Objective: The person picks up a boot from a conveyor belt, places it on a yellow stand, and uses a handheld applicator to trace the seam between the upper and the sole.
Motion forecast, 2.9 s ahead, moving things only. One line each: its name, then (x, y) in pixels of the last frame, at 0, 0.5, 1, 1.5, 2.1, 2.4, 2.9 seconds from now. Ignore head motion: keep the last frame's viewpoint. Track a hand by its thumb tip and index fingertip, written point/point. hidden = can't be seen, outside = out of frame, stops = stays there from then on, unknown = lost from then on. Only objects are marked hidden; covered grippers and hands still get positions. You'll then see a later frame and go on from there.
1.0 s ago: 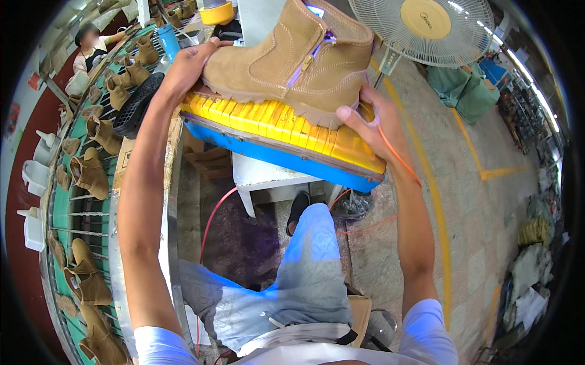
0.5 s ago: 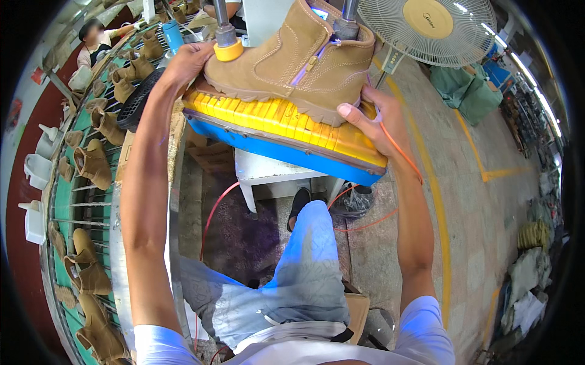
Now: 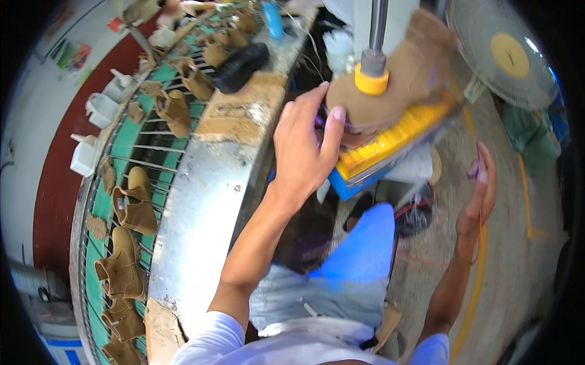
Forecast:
tan suede boot with side zipper: (391, 84) (418, 131) (429, 126) (425, 131) (406, 130) (387, 121) (382, 86)
yellow and blue swivel stand: (393, 144) (388, 165) (400, 156) (396, 162) (384, 174) (364, 169) (364, 138)
purple applicator pen with orange cord: (479, 178) (451, 230) (462, 223) (481, 224) (467, 223) (439, 210) (403, 154)
left hand: (334, 109)/(325, 87) (421, 235)/(433, 219) (448, 244)/(461, 218) (435, 234)/(445, 218) (396, 223)/(407, 216) (364, 205)/(372, 198) (298, 139)/(286, 121)
right hand: (487, 173)/(477, 145) (455, 229)/(450, 205) (458, 205)/(452, 187) (479, 205)/(466, 186) (464, 211)/(450, 190) (436, 194)/(423, 176) (392, 138)/(386, 123)

